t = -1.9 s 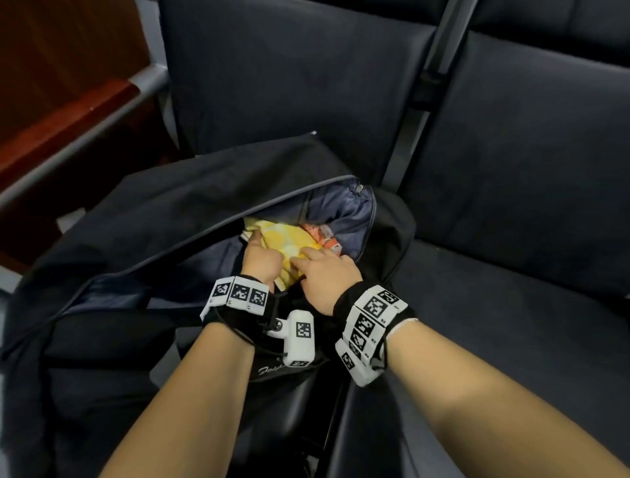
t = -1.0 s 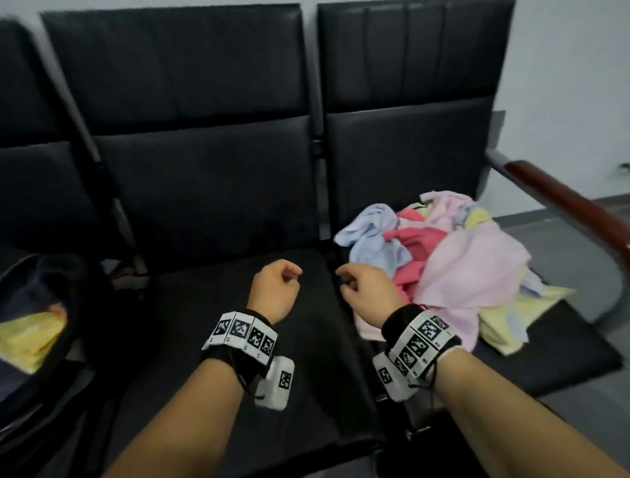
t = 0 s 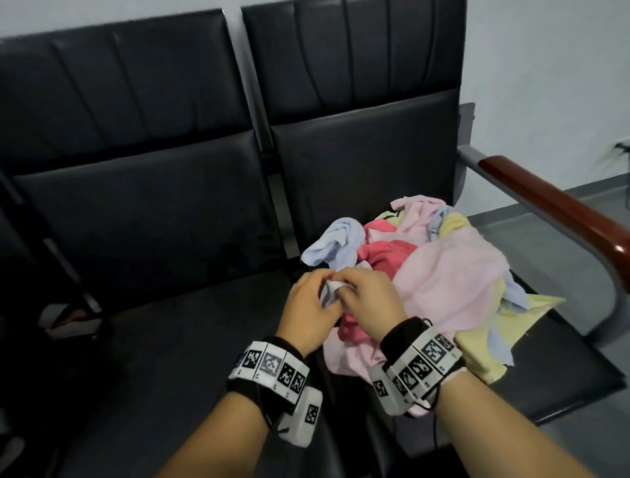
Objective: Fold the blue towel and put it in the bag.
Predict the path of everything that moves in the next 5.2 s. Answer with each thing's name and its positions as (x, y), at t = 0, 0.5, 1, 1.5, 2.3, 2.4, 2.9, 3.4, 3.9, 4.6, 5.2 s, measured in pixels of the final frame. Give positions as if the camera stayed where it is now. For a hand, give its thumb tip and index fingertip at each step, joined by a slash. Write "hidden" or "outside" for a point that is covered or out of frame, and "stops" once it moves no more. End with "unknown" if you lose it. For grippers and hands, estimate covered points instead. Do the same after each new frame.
light blue towel: (335, 251) (289, 304) (193, 407) (173, 447) (187, 427) (175, 441) (120, 465) (189, 428) (153, 441) (141, 444) outside
left hand: (342, 300)/(339, 274) (183, 346)/(202, 340) outside outside/(34, 469) outside outside outside outside outside outside outside/(79, 464)
right hand: (341, 289)/(329, 287) (232, 364)/(217, 356) (221, 432)/(208, 429) (149, 452)/(122, 440) outside outside (218, 427)/(216, 437) outside (241, 443)/(238, 447) (218, 429)/(209, 425) outside

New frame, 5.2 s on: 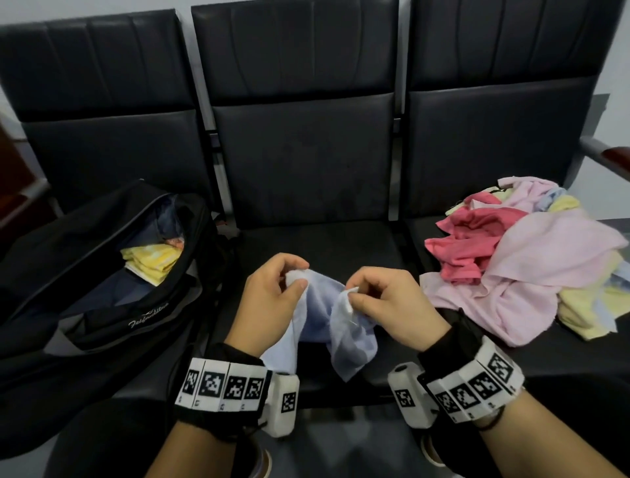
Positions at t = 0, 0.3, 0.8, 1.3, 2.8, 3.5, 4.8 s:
light blue towel: (320, 315) (323, 325) (321, 326) (295, 313) (288, 261) (287, 192) (327, 337)
left hand: (300, 280)/(307, 266) (318, 286)/(319, 273) (324, 295)/(325, 272) (248, 255)/(255, 247) (113, 206)/(119, 191) (149, 167)/(156, 155) (239, 297)/(241, 288)
right hand: (348, 298)/(345, 297) (322, 294)/(335, 303) (325, 278)/(326, 288) (359, 328)/(381, 329) (433, 180)/(433, 177) (431, 127)/(429, 125) (403, 291)/(406, 280)

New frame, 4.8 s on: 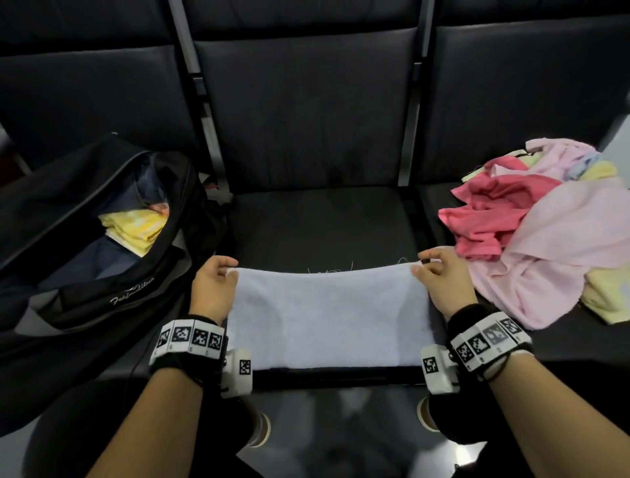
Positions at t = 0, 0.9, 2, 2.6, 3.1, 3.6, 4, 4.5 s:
light blue towel: (330, 317) (338, 315) (298, 319) (296, 316) (297, 306) (301, 308) (317, 320) (320, 322)
left hand: (232, 273)/(235, 263) (262, 313)/(266, 301) (263, 332)/(266, 300) (250, 330)/(263, 298) (320, 347)/(306, 335) (274, 333)/(289, 331) (283, 318)/(276, 318) (283, 314)/(276, 316)
right hand: (415, 269)/(419, 257) (410, 281)/(412, 284) (334, 321)/(324, 315) (327, 350)/(315, 345) (337, 340)/(320, 334) (345, 331)/(335, 329) (356, 305)/(359, 300) (352, 306)/(369, 310)

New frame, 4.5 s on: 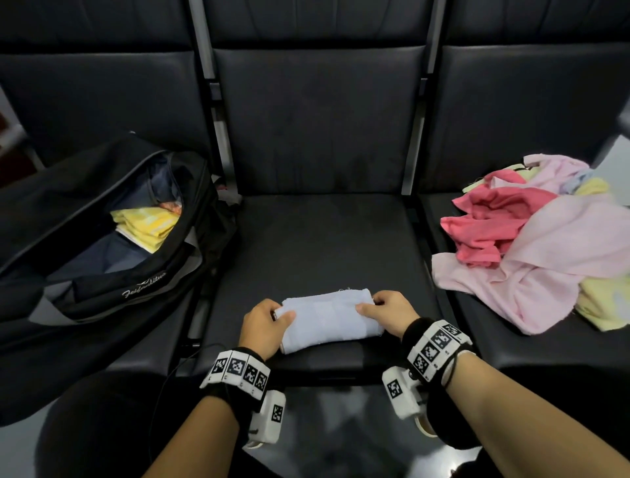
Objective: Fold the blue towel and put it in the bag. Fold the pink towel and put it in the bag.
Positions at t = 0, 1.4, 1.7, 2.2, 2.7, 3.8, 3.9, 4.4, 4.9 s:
light blue towel: (328, 319) (147, 253) (124, 249) (124, 255) (111, 251) stops
bright pink towel: (481, 232) hidden hidden hidden hidden (497, 222) (496, 222) (517, 202) (360, 225)
left hand: (290, 312)/(283, 315) (110, 240)/(120, 244) (92, 240)/(61, 239) (110, 263)/(110, 246) (188, 218)/(195, 204) (472, 269)/(479, 248) (473, 270)/(484, 251) (464, 224)/(482, 215) (291, 196)/(309, 187)
right hand: (357, 307)/(374, 311) (147, 249)/(148, 229) (118, 226)/(118, 227) (133, 256)/(131, 253) (235, 227)/(228, 215) (484, 261)/(478, 237) (485, 253)/(476, 246) (496, 199)/(489, 199) (365, 211)/(347, 198)

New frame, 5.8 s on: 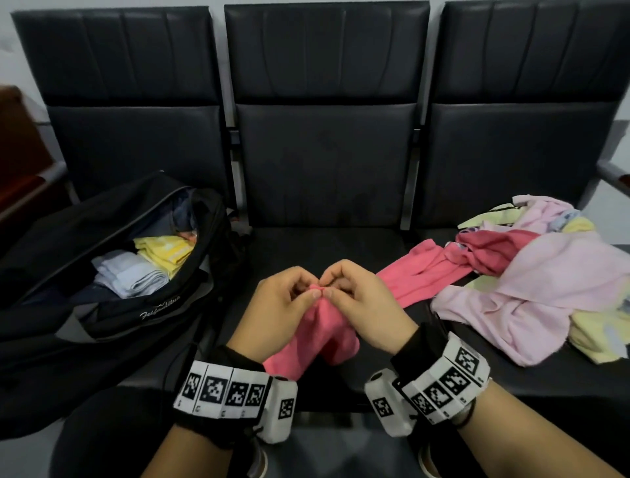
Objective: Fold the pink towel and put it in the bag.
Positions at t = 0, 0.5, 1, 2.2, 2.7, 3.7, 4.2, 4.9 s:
bright pink towel: (335, 325) (280, 303) (335, 304) (304, 304) (349, 301) (344, 327) (345, 329) (301, 308)
left hand: (319, 292)/(324, 291) (145, 240)/(150, 239) (306, 273)/(323, 263) (198, 240)/(208, 237) (305, 231)/(307, 224) (342, 272)/(351, 262) (338, 277)/(349, 270) (223, 223)/(231, 204)
right hand: (321, 290)/(321, 286) (387, 307)/(386, 307) (350, 276)/(349, 278) (426, 277)/(420, 278) (403, 254)/(394, 253) (344, 275)/(354, 275) (345, 282)/(341, 280) (377, 343)/(379, 332)

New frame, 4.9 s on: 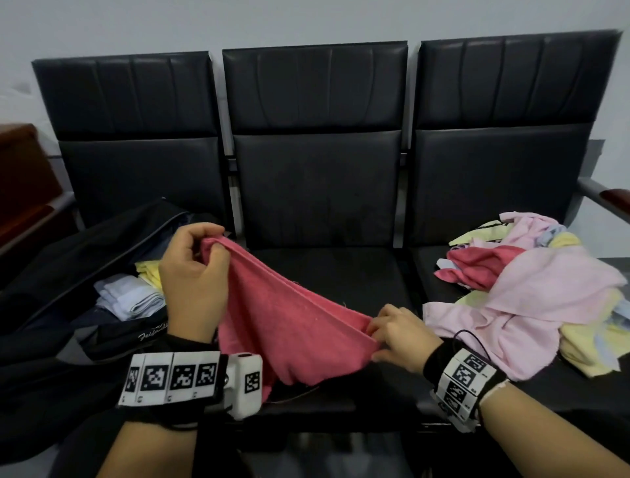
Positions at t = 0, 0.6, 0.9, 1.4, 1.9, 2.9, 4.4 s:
bright pink towel: (290, 325) (283, 306) (290, 307) (295, 312) (299, 318) (316, 290) (330, 350)
left hand: (215, 246)/(222, 229) (174, 252)/(181, 235) (162, 254)/(171, 237) (161, 254)/(174, 238) (120, 237)/(135, 216) (211, 299)/(219, 292) (255, 310)/(258, 300)
right hand: (367, 359)/(370, 349) (394, 267)/(391, 268) (396, 254)/(393, 253) (405, 246)/(406, 238) (460, 198)/(469, 212) (417, 286)/(419, 289) (405, 310)/(405, 310)

